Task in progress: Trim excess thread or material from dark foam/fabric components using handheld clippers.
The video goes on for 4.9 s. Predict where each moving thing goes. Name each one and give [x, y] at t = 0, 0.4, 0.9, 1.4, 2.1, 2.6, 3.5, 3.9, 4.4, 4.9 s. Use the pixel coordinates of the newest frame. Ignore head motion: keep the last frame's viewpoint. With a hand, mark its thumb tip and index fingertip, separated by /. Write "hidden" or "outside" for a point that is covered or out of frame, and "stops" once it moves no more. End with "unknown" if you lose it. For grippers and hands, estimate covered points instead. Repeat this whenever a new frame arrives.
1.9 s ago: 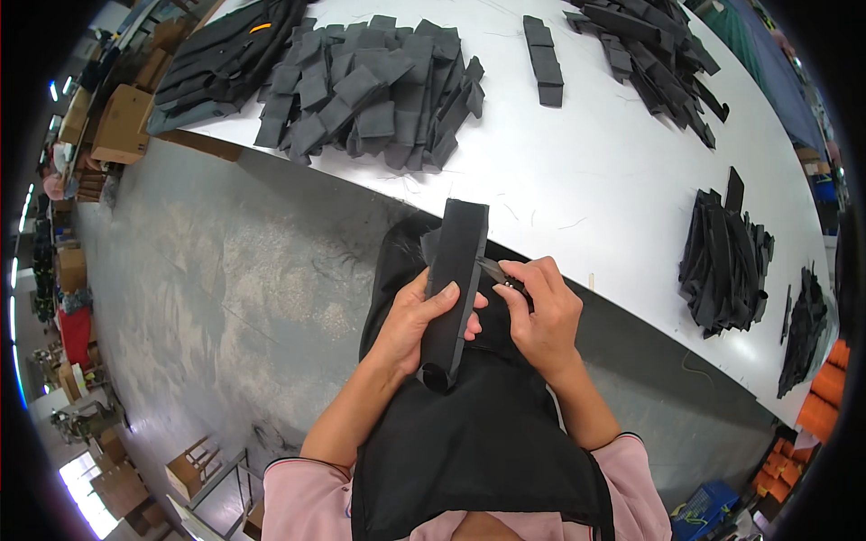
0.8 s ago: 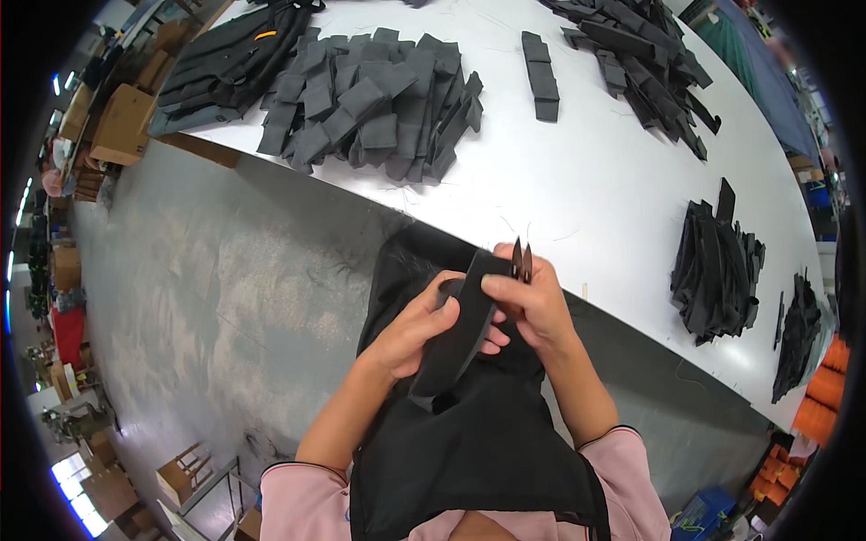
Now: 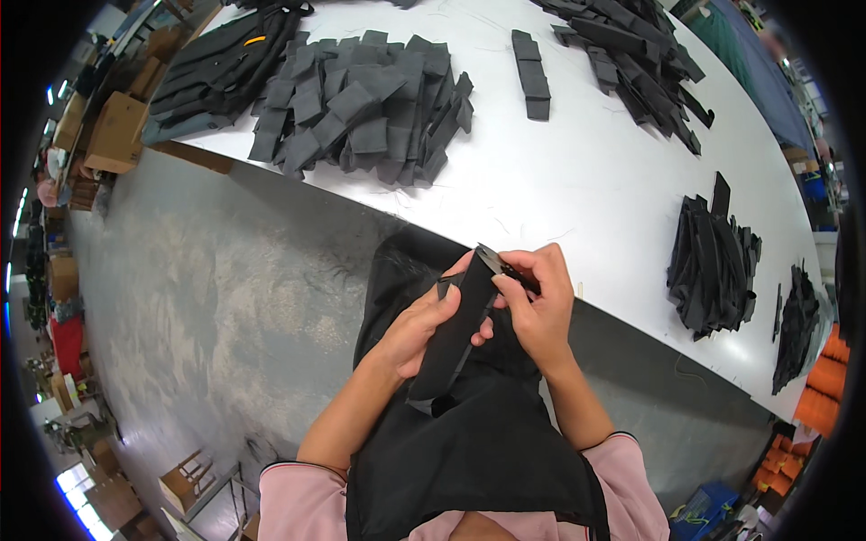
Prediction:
dark gray fabric strap: [456, 329] [459, 332] [471, 287] [460, 275] [445, 309] [448, 311] [450, 320] [450, 319] [456, 300] [458, 310]
thread clippers with orange cord: [506, 270] [507, 277] [510, 272] [523, 284] [508, 242] [489, 290] [491, 295] [491, 289] [477, 299] [488, 324]
left hand: [452, 281]/[477, 253] [455, 287]/[483, 258] [470, 297]/[481, 268] [460, 304]/[466, 270] [459, 291]/[462, 283] [462, 297]/[463, 278] [461, 296]/[471, 287] [465, 300]/[474, 286] [465, 307]/[457, 268] [467, 316]/[461, 297]
right hand: [504, 274]/[507, 261] [506, 281]/[509, 270] [514, 281]/[512, 268] [521, 284]/[524, 278] [494, 248]/[508, 229] [494, 299]/[495, 281] [486, 307]/[489, 287] [491, 304]/[488, 289] [476, 304]/[476, 287] [472, 313]/[477, 306]

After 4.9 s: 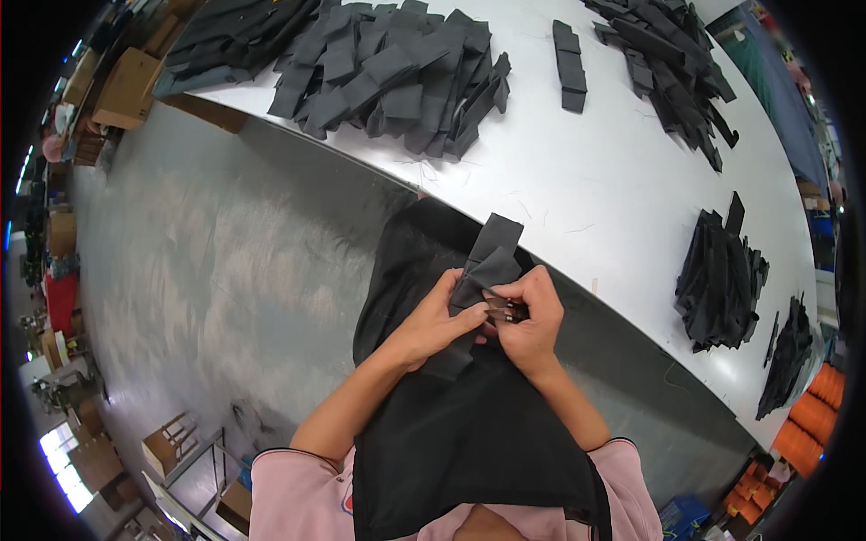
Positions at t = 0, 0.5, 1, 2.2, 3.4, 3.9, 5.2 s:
dark gray fabric strap: [476, 291] [473, 293] [476, 285] [466, 280] [470, 275] [482, 276] [429, 228]
thread clippers with orange cord: [506, 308] [504, 287] [498, 296] [492, 302] [527, 276] [509, 280] [496, 317]
left hand: [486, 298]/[479, 278] [485, 298]/[482, 291] [475, 298]/[472, 298] [458, 264]/[477, 271] [466, 285]/[471, 255] [480, 298]/[473, 257] [416, 212]/[441, 215]
right hand: [491, 295]/[498, 289] [487, 279]/[483, 271] [499, 306]/[504, 288] [499, 309]/[499, 291] [522, 280]/[529, 266] [513, 286]/[512, 263] [496, 326]/[496, 305]

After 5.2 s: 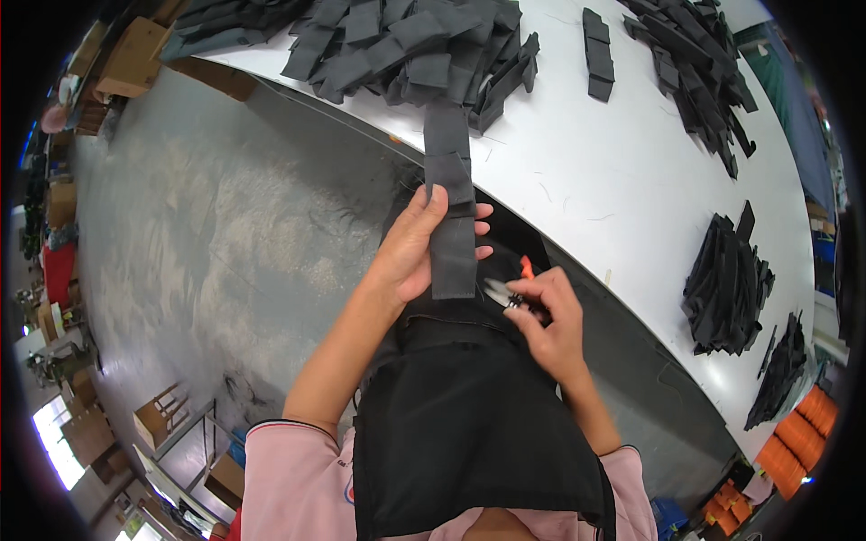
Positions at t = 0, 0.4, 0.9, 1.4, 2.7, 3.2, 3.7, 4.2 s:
dark gray fabric strap: [451, 200] [453, 199] [456, 200] [455, 195] [476, 217] [479, 223] [484, 227] [487, 224]
thread clippers with orange cord: [513, 300] [495, 309] [489, 310] [525, 299] [518, 284] [522, 302] [527, 298] [503, 299]
left hand: [439, 182]/[462, 188] [438, 172]/[456, 180] [439, 172]/[460, 179] [440, 171]/[463, 173] [482, 190]/[479, 183] [488, 198]/[483, 191] [492, 204]/[488, 196] [488, 197]/[491, 199]
right hand: [512, 310]/[514, 287] [497, 317]/[498, 297] [489, 316]/[493, 299] [507, 310]/[522, 272] [509, 292]/[517, 272] [521, 310]/[527, 286] [528, 307]/[533, 290] [498, 305]/[509, 291]

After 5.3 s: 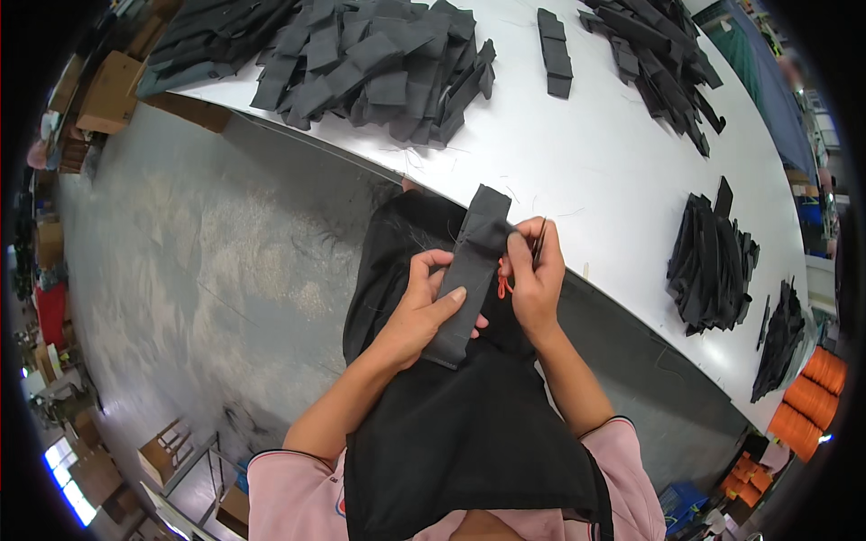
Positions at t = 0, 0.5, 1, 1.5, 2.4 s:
dark gray fabric strap: [470, 275] [464, 284] [451, 300] [453, 305] [455, 273]
thread clippers with orange cord: [539, 243] [505, 226] [510, 294] [513, 297] [528, 334]
left hand: [464, 288]/[457, 262] [478, 306]/[463, 285] [467, 293]/[470, 275] [469, 303]/[475, 280] [461, 218]/[463, 225]
right hand: [511, 235]/[512, 242] [487, 232]/[479, 233] [507, 302]/[510, 280] [505, 302]/[512, 286] [499, 338]/[514, 308]

